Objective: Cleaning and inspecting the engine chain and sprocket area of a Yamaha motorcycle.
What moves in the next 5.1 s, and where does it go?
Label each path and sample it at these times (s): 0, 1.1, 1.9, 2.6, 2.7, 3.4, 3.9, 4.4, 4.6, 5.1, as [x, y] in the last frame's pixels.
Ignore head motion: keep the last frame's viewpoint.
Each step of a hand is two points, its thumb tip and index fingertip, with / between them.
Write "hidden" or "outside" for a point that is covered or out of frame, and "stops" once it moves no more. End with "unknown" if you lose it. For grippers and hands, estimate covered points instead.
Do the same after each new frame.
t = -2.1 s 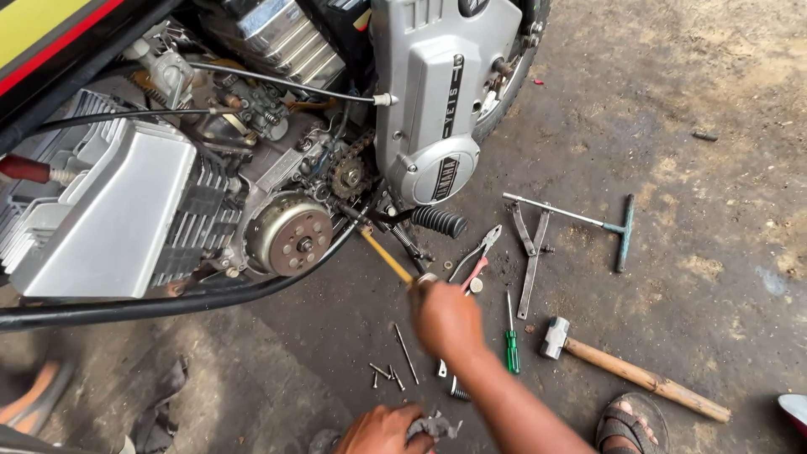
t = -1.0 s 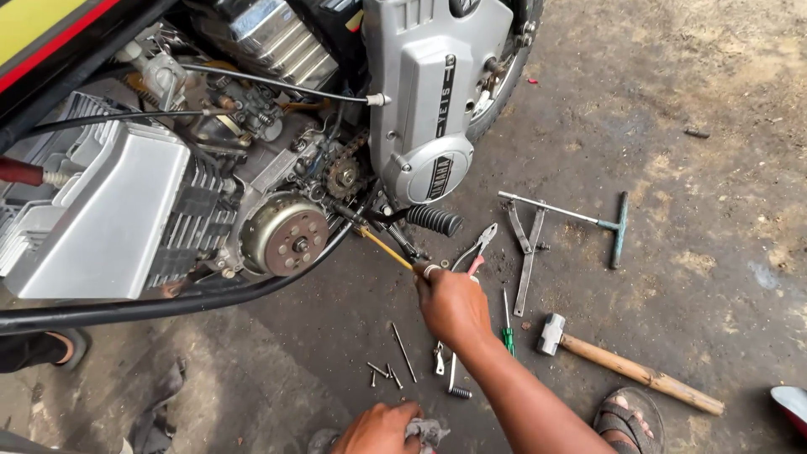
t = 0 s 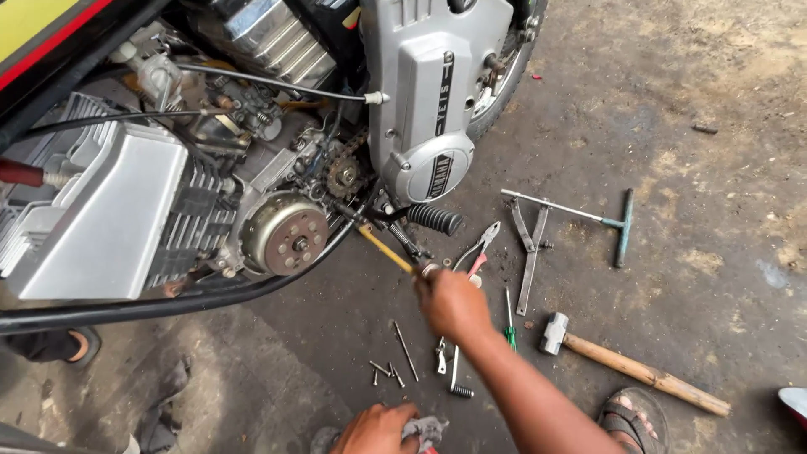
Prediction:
long screwdriver with yellow shaft and green handle: [403, 264] [394, 306] [391, 310] [413, 278] [410, 276] [415, 275] [422, 260] [402, 254] [389, 250] [388, 290]
grey cloth rag: [424, 431] [427, 437] [427, 439] [426, 441] [427, 439] [422, 443] [427, 441] [446, 448] outside outside
left hand: [414, 442]/[417, 420] [418, 447]/[410, 430] [418, 444]/[415, 428] [418, 445]/[413, 429] [419, 440]/[410, 431] [417, 443]/[410, 435] [417, 444]/[413, 433] outside/[435, 443] outside outside
right hand: [410, 293]/[419, 299] [411, 325]/[409, 312] [408, 329]/[407, 316] [426, 296]/[427, 287] [423, 297]/[423, 288] [420, 295]/[423, 288] [432, 278]/[433, 271] [422, 286]/[416, 283] [408, 284]/[404, 281] [413, 300]/[413, 295]

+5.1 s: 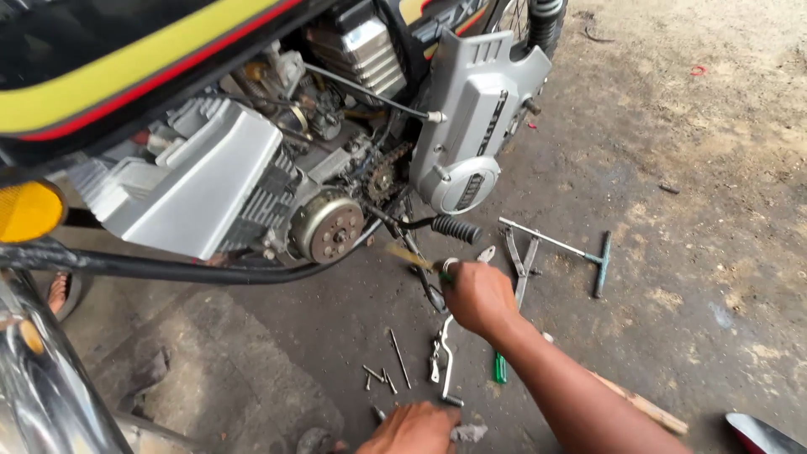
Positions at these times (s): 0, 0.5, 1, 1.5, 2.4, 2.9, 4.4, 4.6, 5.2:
long screwdriver with yellow shaft and green handle: [429, 265] [412, 280] [421, 264] [444, 248] [419, 260] [448, 277] [423, 224] [419, 231] [422, 220]
grey cloth rag: [465, 433] [467, 406] [463, 400] [470, 411] [466, 407] [458, 404] [442, 377] [444, 379] [449, 374]
left hand: [445, 441]/[446, 429] [442, 427]/[448, 414] [449, 423]/[446, 415] [448, 430]/[449, 416] [459, 434]/[448, 419] [446, 410]/[443, 404] [451, 374]/[433, 372] [451, 374]/[432, 373] [458, 377]/[436, 376]
right hand: [452, 275]/[450, 272] [428, 302]/[421, 287] [439, 296]/[432, 280] [452, 264]/[450, 250] [438, 279]/[433, 264] [463, 297]/[464, 287] [452, 240]/[445, 228] [446, 241]/[451, 239] [446, 229]/[458, 235]

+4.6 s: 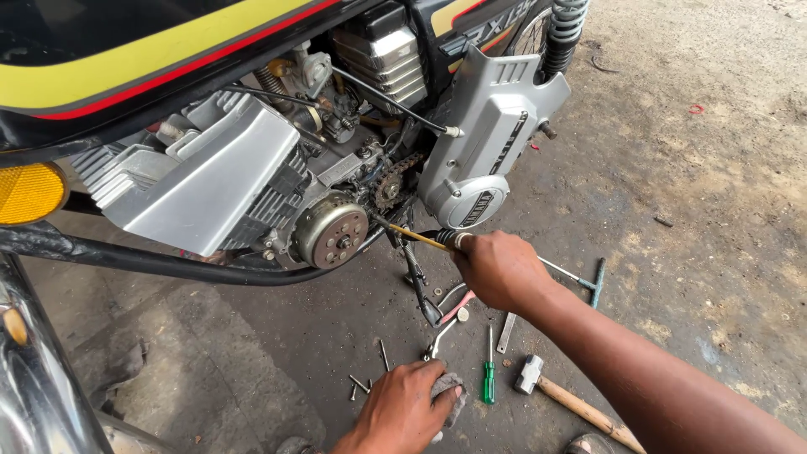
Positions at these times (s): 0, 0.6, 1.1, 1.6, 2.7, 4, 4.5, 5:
long screwdriver with yellow shaft and green handle: [431, 242] [435, 231] [430, 256] [427, 245] [433, 252] [472, 316] [461, 328] [459, 329]
grey cloth rag: [448, 395] [454, 389] [440, 371] [447, 257] [412, 262] [400, 296] [379, 361] [368, 373]
left hand: [455, 390]/[436, 387] [463, 393]/[440, 390] [456, 320]/[433, 329] [426, 238]/[424, 237] [374, 219]/[378, 215] [376, 266]/[368, 267] [370, 318]/[362, 316] [346, 348]/[338, 352]
right hand: [459, 254]/[463, 253] [459, 243]/[470, 249] [447, 279]/[444, 266] [454, 289]/[448, 269] [459, 286]/[450, 260] [477, 338]/[479, 331] [468, 350]/[471, 342] [464, 349]/[469, 341]

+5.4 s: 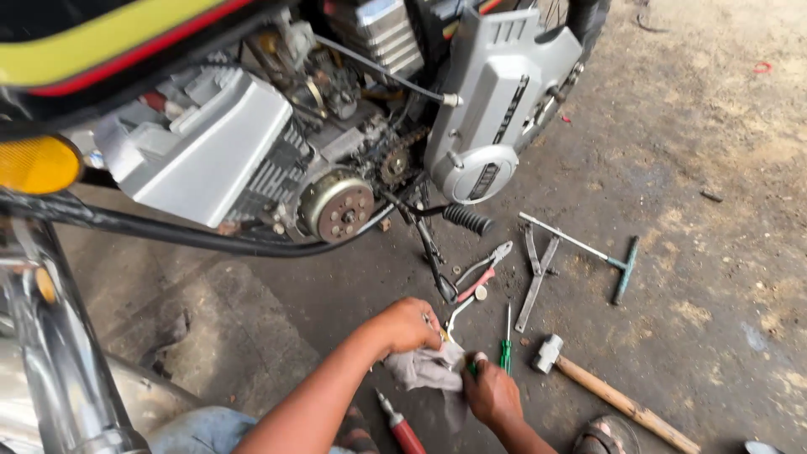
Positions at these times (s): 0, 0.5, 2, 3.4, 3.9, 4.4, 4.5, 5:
long screwdriver with yellow shaft and green handle: [459, 354] hidden hidden hidden [454, 400] stops
grey cloth rag: [426, 370] [381, 327] [374, 309] [392, 323] [401, 348] [410, 371] [395, 331] [419, 315]
small metal washer: hidden hidden hidden [392, 220] [391, 304] [375, 296] [372, 294] hidden
left hand: [436, 347]/[435, 335] [377, 314]/[386, 298] [382, 301]/[381, 288] [404, 317]/[402, 306] [422, 378]/[422, 374] [395, 375]/[409, 356] [381, 333]/[393, 308] [379, 297]/[375, 286]
right hand: [462, 366]/[467, 356] [390, 333]/[390, 316] [370, 202]/[386, 195] [399, 243]/[411, 243] [403, 326]/[413, 326] [419, 311]/[419, 309] [412, 323]/[404, 315] [462, 322]/[459, 313]

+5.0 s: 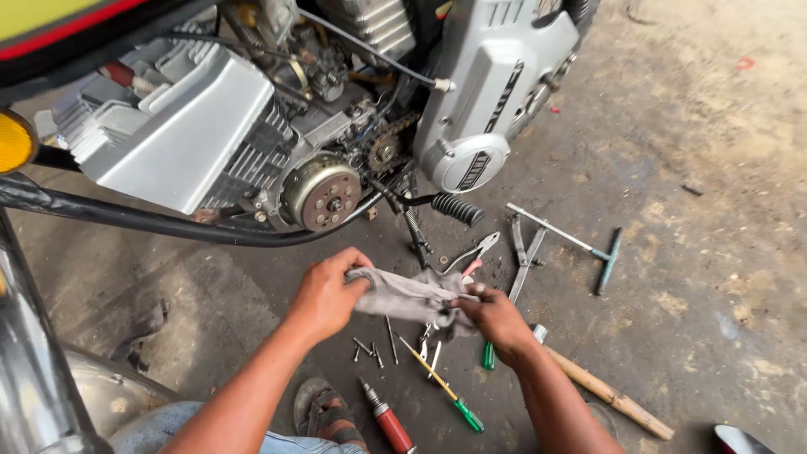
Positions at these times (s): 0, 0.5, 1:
grey cloth rag: [410, 299] [427, 284] [394, 280]
left hand: [370, 280]/[366, 269] [364, 222]/[371, 229] [355, 222]/[352, 224]
right hand: [452, 307]/[449, 297] [499, 304]/[498, 319] [416, 271]/[414, 254]

